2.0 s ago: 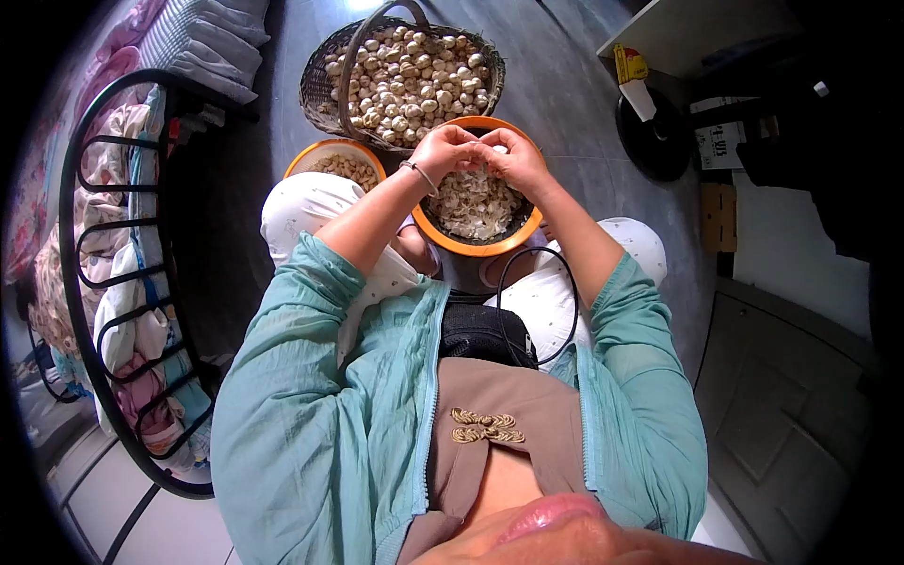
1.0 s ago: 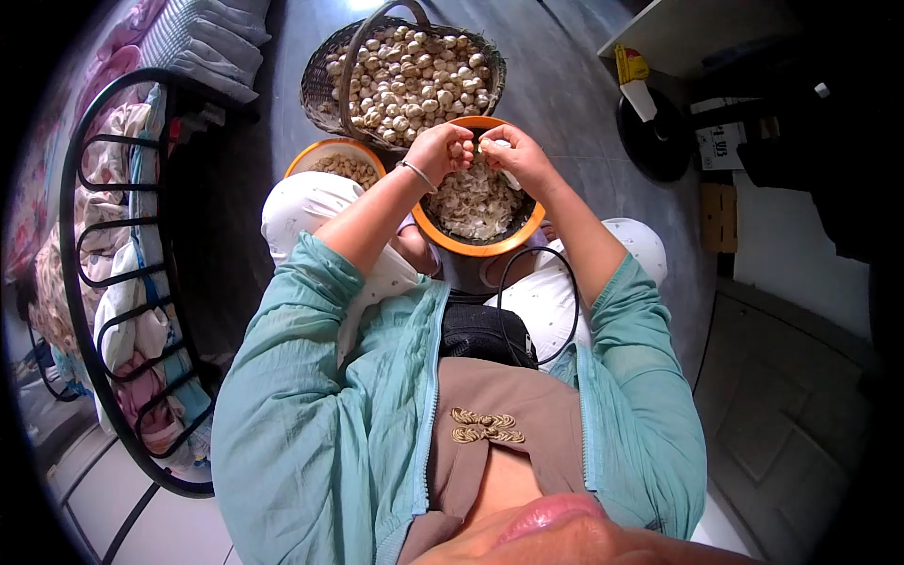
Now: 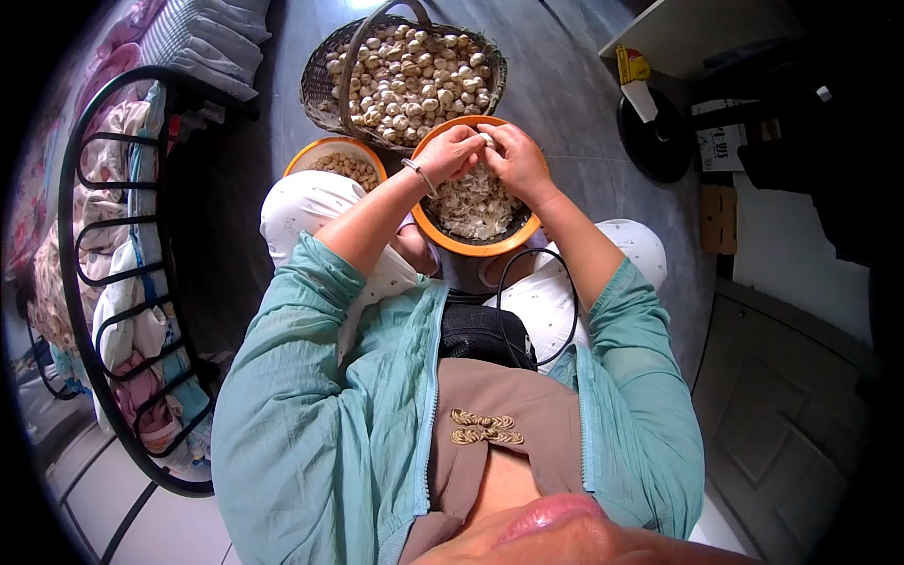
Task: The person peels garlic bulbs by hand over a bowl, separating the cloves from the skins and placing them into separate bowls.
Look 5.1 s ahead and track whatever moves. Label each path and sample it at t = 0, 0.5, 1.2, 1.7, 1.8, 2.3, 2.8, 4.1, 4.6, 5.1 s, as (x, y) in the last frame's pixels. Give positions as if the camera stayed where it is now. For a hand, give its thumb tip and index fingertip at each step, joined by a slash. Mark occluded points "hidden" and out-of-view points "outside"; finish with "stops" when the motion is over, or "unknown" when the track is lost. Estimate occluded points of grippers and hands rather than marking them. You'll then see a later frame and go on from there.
right hand: (487, 145)/(484, 122) (483, 147)/(481, 120) (493, 129)/(485, 128) (480, 135)/(488, 142) (480, 137)/(488, 144) (491, 130)/(489, 132) (491, 132)/(486, 130) (496, 134)/(487, 125) (491, 134)/(489, 114) (492, 135)/(494, 135)

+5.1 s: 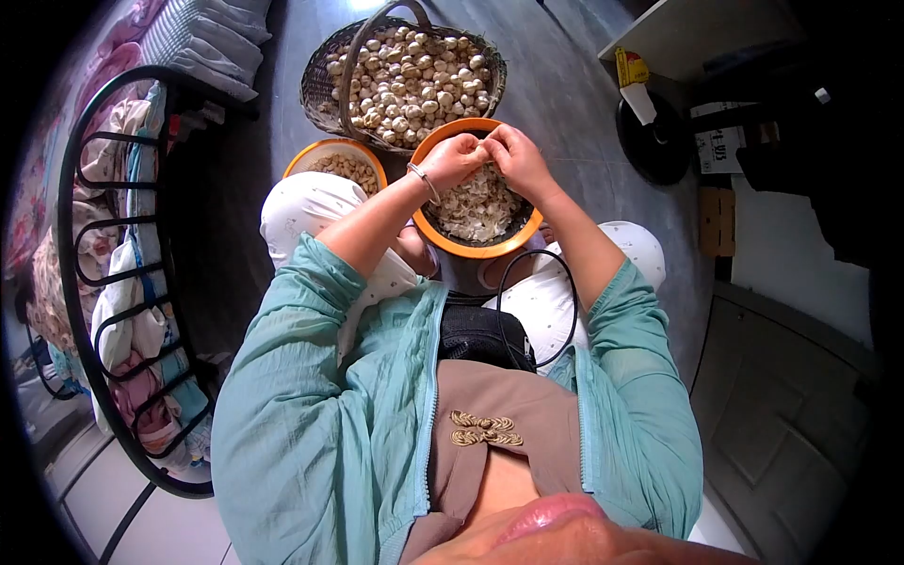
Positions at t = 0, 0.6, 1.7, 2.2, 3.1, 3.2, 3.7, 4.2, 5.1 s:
left hand: (489, 146)/(486, 154) (484, 140)/(484, 138) (478, 136)/(482, 139) (478, 138)/(478, 142) (480, 131)/(486, 140) (474, 135)/(478, 137) (487, 133)/(483, 142) (490, 141)/(484, 150) (478, 130)/(490, 142)

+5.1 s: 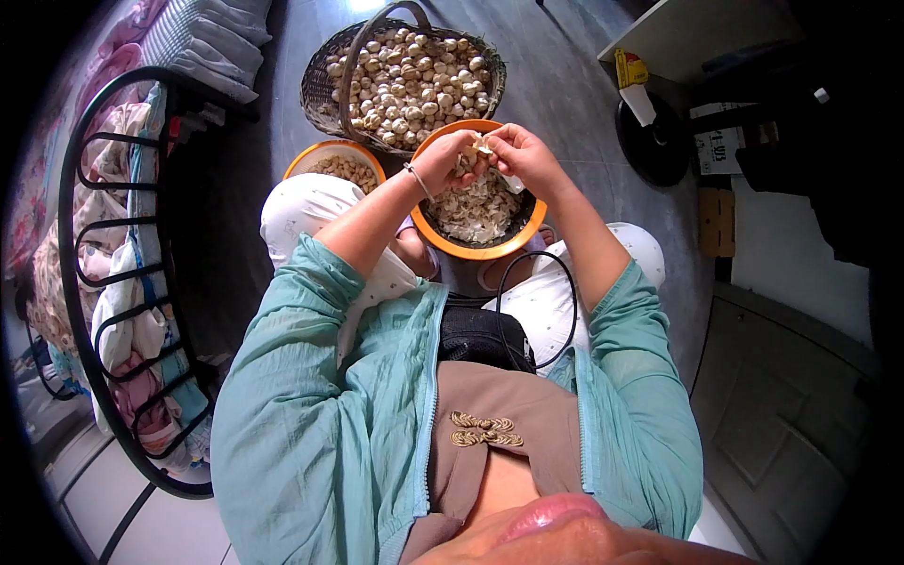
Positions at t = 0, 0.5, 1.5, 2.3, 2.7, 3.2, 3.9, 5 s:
garlic bulb: (479, 148) (477, 153) (469, 155) (466, 159) (460, 154) (470, 165) (452, 153) hidden
small white and green knife: (513, 182) (512, 181) (512, 179) (507, 177) (508, 182) (509, 177) (509, 170) (508, 165)
left hand: (477, 132)/(489, 144) (479, 133)/(482, 146) (469, 130)/(487, 142) (465, 129)/(489, 146) (457, 124)/(486, 128) (465, 132)/(489, 141) (465, 130)/(474, 135) (393, 122)/(376, 125)
right hand: (492, 135)/(487, 137) (482, 138)/(484, 148) (495, 138)/(493, 150) (490, 135)/(493, 138) (484, 139)/(487, 130) (475, 148)/(479, 147) (502, 173)/(502, 157) (486, 192)/(484, 173)

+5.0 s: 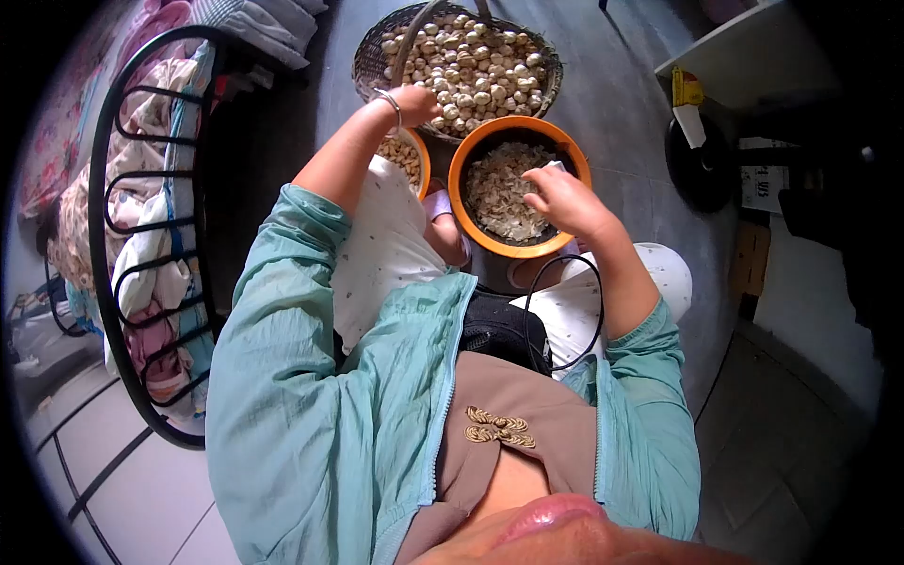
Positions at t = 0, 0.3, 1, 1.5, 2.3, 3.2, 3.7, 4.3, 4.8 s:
garlic bulb: hidden hidden hidden hidden hidden (486, 47) (531, 87) (528, 180) (545, 183)
left hand: (444, 109)/(427, 109) (476, 118)/(473, 111) (474, 86)/(483, 75) (496, 83)/(512, 68) (508, 67)/(509, 60) (514, 67)/(502, 58) (537, 83)/(530, 92) (529, 153)/(529, 165) (545, 159)/(543, 185)
right hand: (529, 194)/(530, 174) (521, 208)/(521, 189) (526, 203)/(528, 185) (522, 205)/(523, 185) (528, 198)/(528, 180) (530, 194)/(530, 177) (547, 134)/(557, 115) (525, 191)/(528, 165) (536, 189)/(552, 170)

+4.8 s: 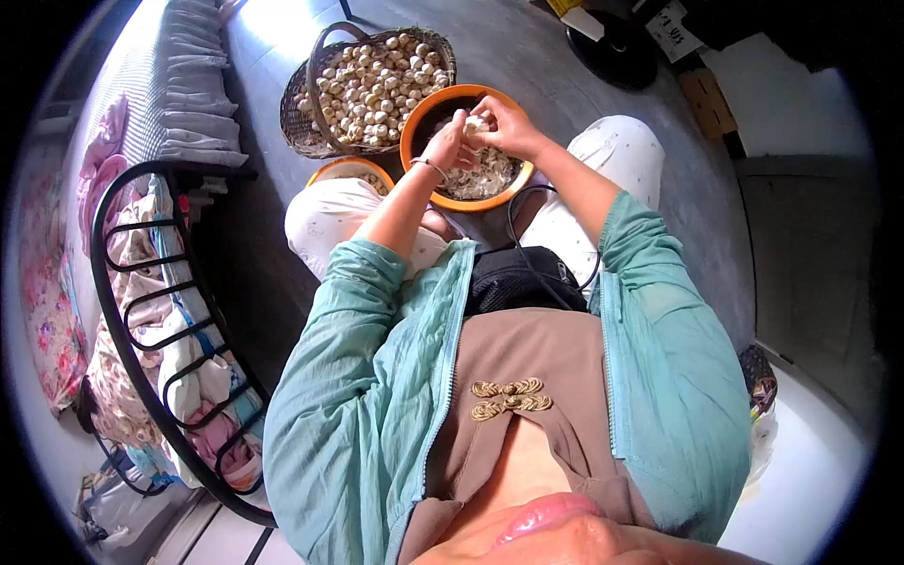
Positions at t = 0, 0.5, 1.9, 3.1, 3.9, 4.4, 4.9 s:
right hand: (471, 134)/(474, 112) (476, 119)/(474, 124) (477, 107)/(470, 117) (472, 112)/(467, 117) stops

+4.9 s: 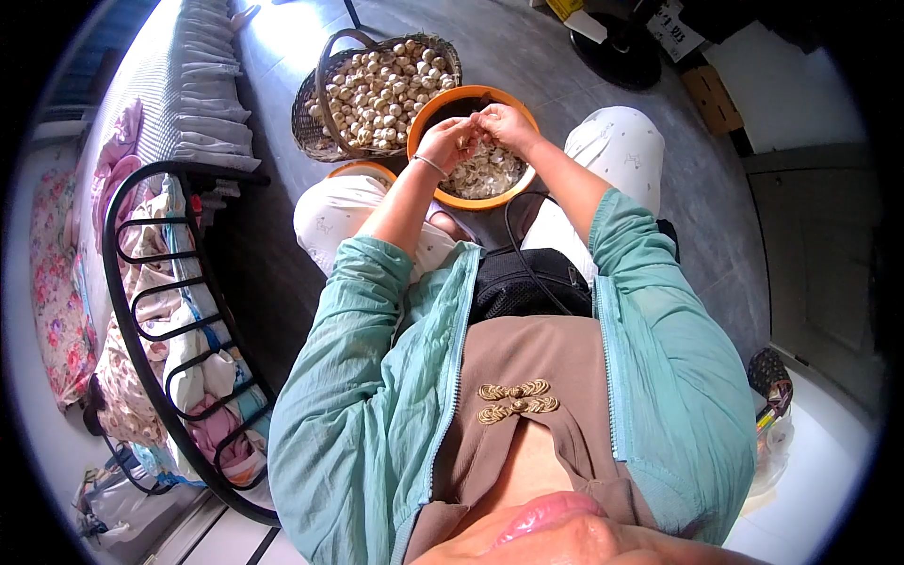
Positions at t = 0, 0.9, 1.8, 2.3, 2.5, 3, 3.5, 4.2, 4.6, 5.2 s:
left hand: (467, 116)/(474, 118) (451, 117)/(455, 115) (461, 117)/(463, 120) (458, 119)/(463, 116) (464, 116)/(467, 119) (460, 119)/(463, 125) (461, 113)/(465, 117) (449, 107)/(451, 118) (457, 119)/(460, 120) (464, 111)/(472, 116)
right hand: (472, 112)/(473, 117) (464, 127)/(465, 121) (470, 122)/(470, 113) (469, 112)/(467, 114) (469, 118)/(467, 116) (464, 122)/(460, 116) (468, 115)/(463, 115) (468, 123)/(470, 121) (476, 120)/(465, 100) (469, 118)/(467, 105)

